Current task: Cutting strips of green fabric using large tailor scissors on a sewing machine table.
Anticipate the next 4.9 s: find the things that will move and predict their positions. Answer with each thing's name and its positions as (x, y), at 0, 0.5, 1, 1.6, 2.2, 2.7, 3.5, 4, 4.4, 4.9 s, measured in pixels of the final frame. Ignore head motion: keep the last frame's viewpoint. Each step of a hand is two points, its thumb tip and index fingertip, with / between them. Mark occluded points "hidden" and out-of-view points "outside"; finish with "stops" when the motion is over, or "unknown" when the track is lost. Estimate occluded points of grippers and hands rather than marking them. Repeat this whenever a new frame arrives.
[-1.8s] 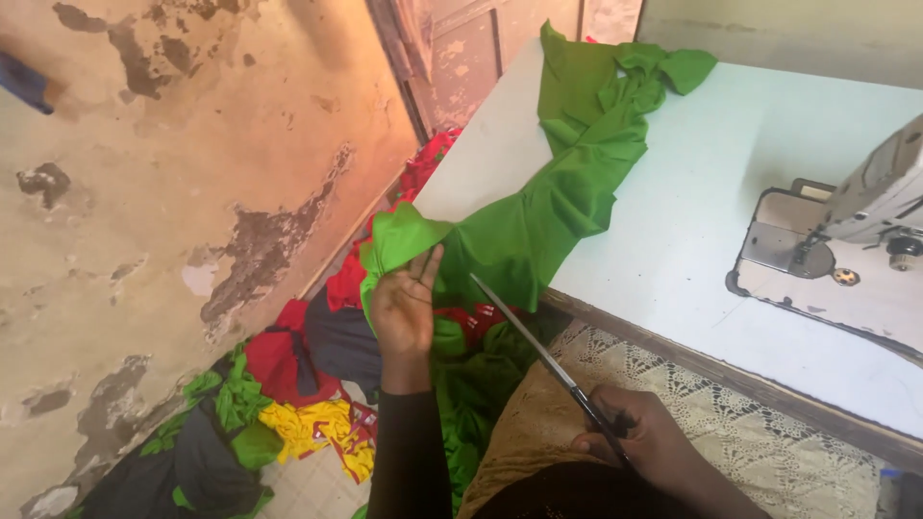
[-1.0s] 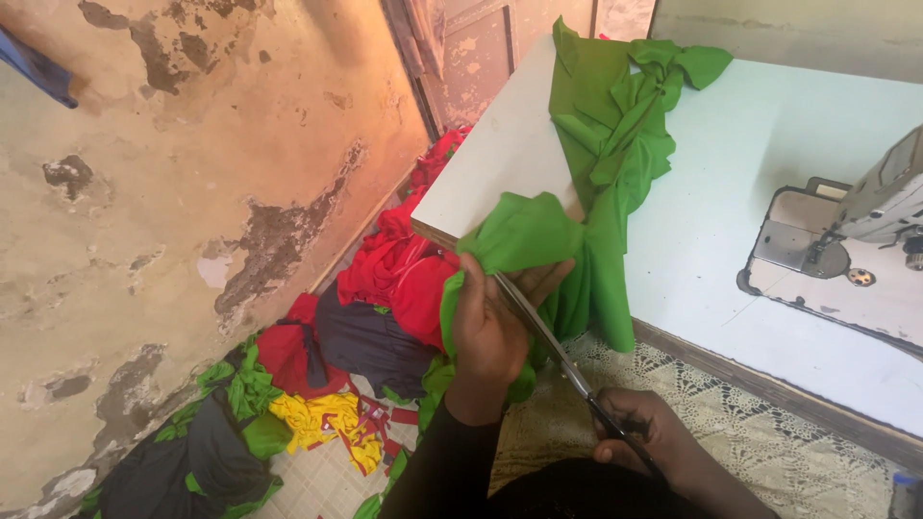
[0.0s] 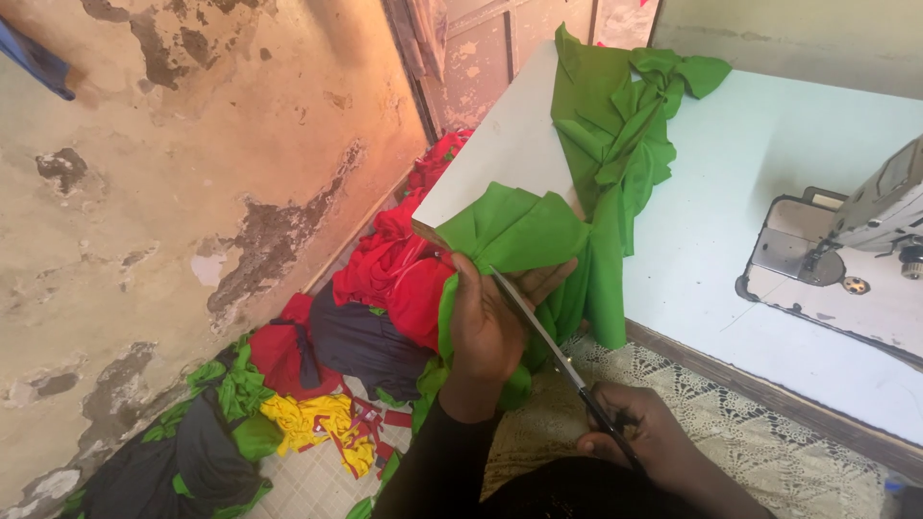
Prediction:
large tailor scissors: (574, 375) (578, 380) (549, 378) (590, 378) (580, 382) (572, 377) (572, 384) (569, 377) stops
long green fabric: (577, 223) (565, 227) (580, 239) (490, 174) (529, 292) (559, 225) (567, 233) (572, 230) (575, 215) (578, 214)
left hand: (452, 262)/(529, 223) (453, 277)/(548, 297) (504, 300)/(538, 272) (297, 233)/(315, 227) (329, 275)/(366, 269) (433, 264)/(500, 251) (462, 281)/(505, 323) (471, 276)/(535, 276) (464, 280)/(536, 244) (493, 282)/(544, 244)
right hand: (575, 439)/(609, 436) (613, 455)/(592, 442) (563, 449)/(606, 436) (597, 459)/(622, 436) (595, 462)/(613, 449) (592, 458)/(609, 449) (582, 460)/(621, 446) (579, 440)/(616, 442) (596, 453)/(608, 451) (572, 429)/(610, 435)

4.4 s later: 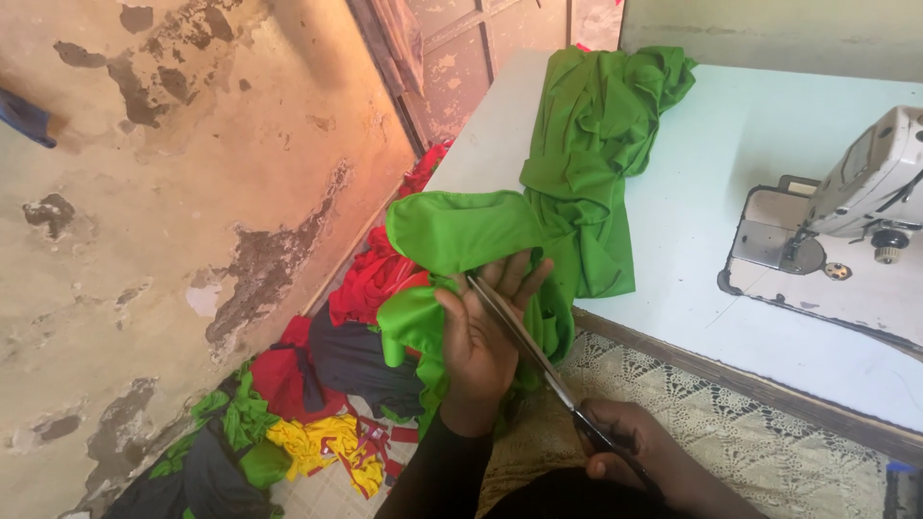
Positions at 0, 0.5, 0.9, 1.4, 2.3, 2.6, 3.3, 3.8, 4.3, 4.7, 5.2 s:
large tailor scissors: (555, 383) (563, 376) (577, 375) (489, 428) (503, 386) (523, 380) (534, 372) (531, 369) (536, 366) (535, 371) (535, 395)
long green fabric: (541, 223) (545, 222) (545, 233) (554, 269) (540, 258) (543, 248) (545, 242) (549, 242) (548, 249) (554, 246) (554, 255)
left hand: (438, 296)/(505, 256) (467, 296)/(514, 254) (470, 317)/(504, 334) (439, 388)/(464, 414) (374, 307)/(418, 295) (408, 294)/(463, 292) (423, 289)/(482, 275) (408, 299)/(467, 296) (413, 301)/(482, 293) (425, 298)/(502, 307) (420, 315)/(448, 299)
right hand: (583, 460)/(599, 457) (565, 435)/(603, 439) (613, 442)/(589, 448) (531, 499)/(563, 462) (534, 465)/(563, 445) (551, 455)/(570, 441) (549, 440)/(585, 436) (551, 447)/(586, 423) (555, 447)/(587, 424) (558, 454)/(597, 437) (559, 469)/(603, 456)

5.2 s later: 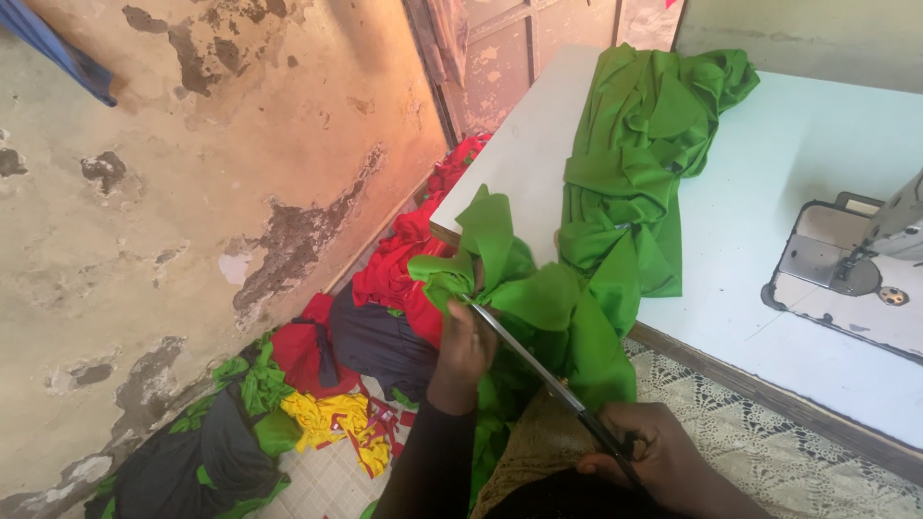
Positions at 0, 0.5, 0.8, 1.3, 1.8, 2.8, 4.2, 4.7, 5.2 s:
large tailor scissors: (560, 389) (577, 380) (572, 378) (569, 383) (565, 379) (505, 419) hidden hidden (595, 349)
long green fabric: (591, 252) (597, 251) (600, 250) (602, 243) (593, 244) (583, 266) hidden (548, 278) (555, 213)
left hand: (452, 299)/(479, 286) (474, 284)/(532, 238) (471, 277)/(513, 224) (467, 278)/(494, 220) (470, 280)/(487, 222) (461, 344)/(485, 346) unknown
right hand: (579, 464)/(625, 457) (584, 452)/(616, 442) (581, 448)/(625, 439) (582, 461)/(614, 448) (576, 449)/(616, 447) (574, 470)/(573, 446) unknown

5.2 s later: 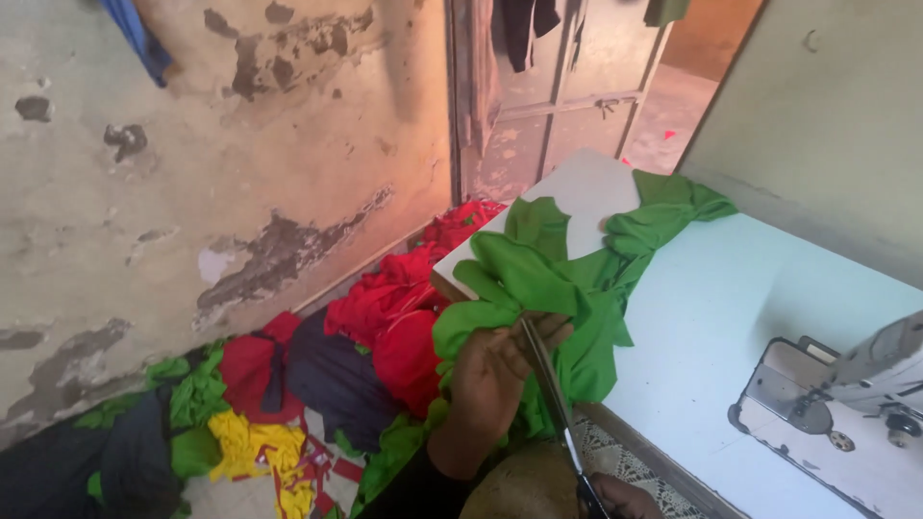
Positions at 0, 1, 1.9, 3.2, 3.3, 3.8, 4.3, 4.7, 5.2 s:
large tailor scissors: (562, 425) (581, 434) (475, 470) (591, 447) (594, 449) (608, 412) (561, 379) (505, 448) (645, 416)
long green fabric: (562, 288) (565, 288) (545, 348) (495, 331) (492, 328) (465, 309) (479, 304) (479, 322) (531, 317)
left hand: (500, 330)/(537, 321) (533, 352)/(553, 304) (436, 409)/(432, 388) (286, 305)/(291, 300) (289, 322)/(294, 321) (237, 275)/(264, 253) (254, 306)/(284, 298) (265, 301)/(292, 306) (348, 286)/(369, 282)
right hand: (579, 505)/(576, 507) outside/(586, 516) outside (606, 502)/outside (607, 506)/outside (619, 476)/(614, 491) (576, 413)/(575, 447) (547, 486)/(567, 482) (650, 476)/(666, 485)

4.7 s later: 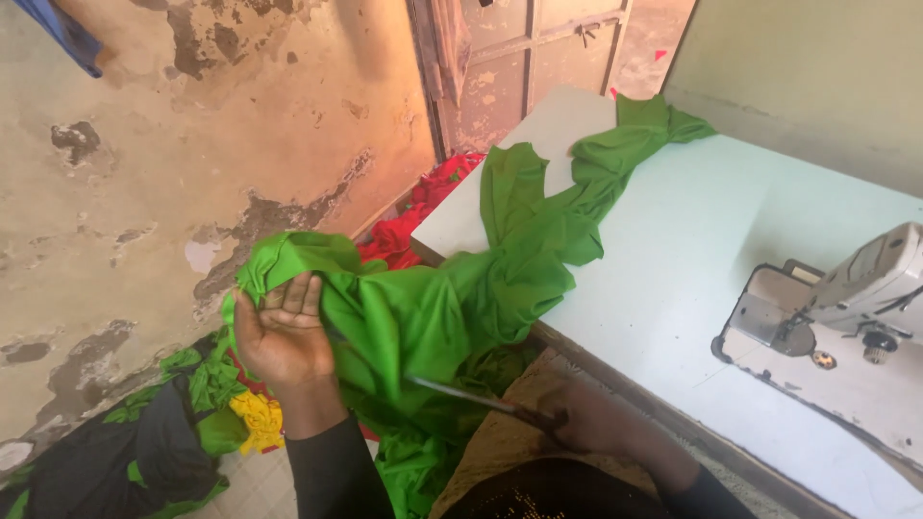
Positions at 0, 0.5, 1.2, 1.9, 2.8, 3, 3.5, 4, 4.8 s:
large tailor scissors: (502, 407) (637, 361) (646, 368) (586, 371) (587, 381) (591, 383) (586, 386) (550, 386) (579, 382)
long green fabric: (461, 288) (509, 279) (570, 252) (569, 213) (569, 234) (571, 236) (563, 237) (577, 250) (479, 218)
left hand: (238, 296)/(268, 297) (313, 274)/(336, 266) (457, 224)/(476, 225) (486, 237)/(556, 244) (519, 261)/(551, 259) (521, 260)/(558, 255) (502, 264)/(563, 273) (552, 299)/(562, 302) (252, 277)/(307, 259)
right hand: (546, 437)/(564, 431) (644, 418)/(661, 425) (645, 414)/(681, 422) (600, 463)/(610, 455) (595, 462)/(606, 463) (586, 460)/(612, 461) (615, 472)/(596, 467) (556, 472)/(601, 457) (580, 466)/(610, 453)

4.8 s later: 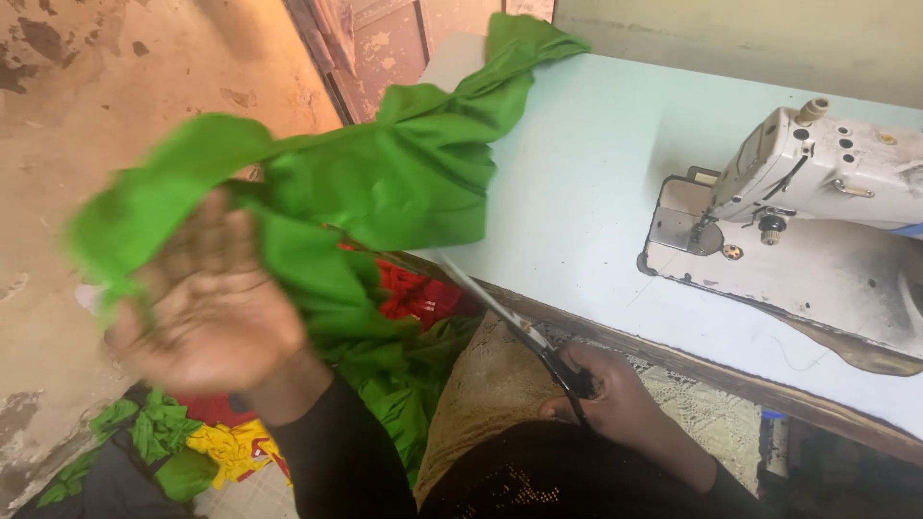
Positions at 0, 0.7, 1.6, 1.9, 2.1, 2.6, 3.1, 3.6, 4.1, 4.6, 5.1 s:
large tailor scissors: (525, 332) (524, 354) (528, 360) (529, 344) (531, 336) (530, 342) (531, 343) (493, 356) (499, 360) stops
long green fabric: (375, 187) (446, 200) (467, 219) (450, 200) (459, 200) (458, 201) (456, 215) (448, 217) (428, 191) (377, 278) (470, 205)
left hand: (112, 312)/(170, 277) (408, 272)/(423, 253) (449, 308)/(457, 301) (450, 280)/(433, 219) (472, 309)/(476, 297) (481, 291)/(480, 220) (476, 280)/(486, 266) (465, 285)/(482, 303) (319, 221)/(367, 200) (130, 331)/(211, 271) (357, 248)/(438, 287)
right hand: (540, 411)/(566, 391) (567, 425)/(564, 417) (539, 418)/(577, 414) (569, 407)/(560, 414) (560, 408)/(562, 409) (535, 401)/(560, 404) (536, 411)/(553, 401) (517, 429)/(547, 396) (529, 437)/(548, 389) (528, 450)/(549, 412) (523, 431)/(554, 416)

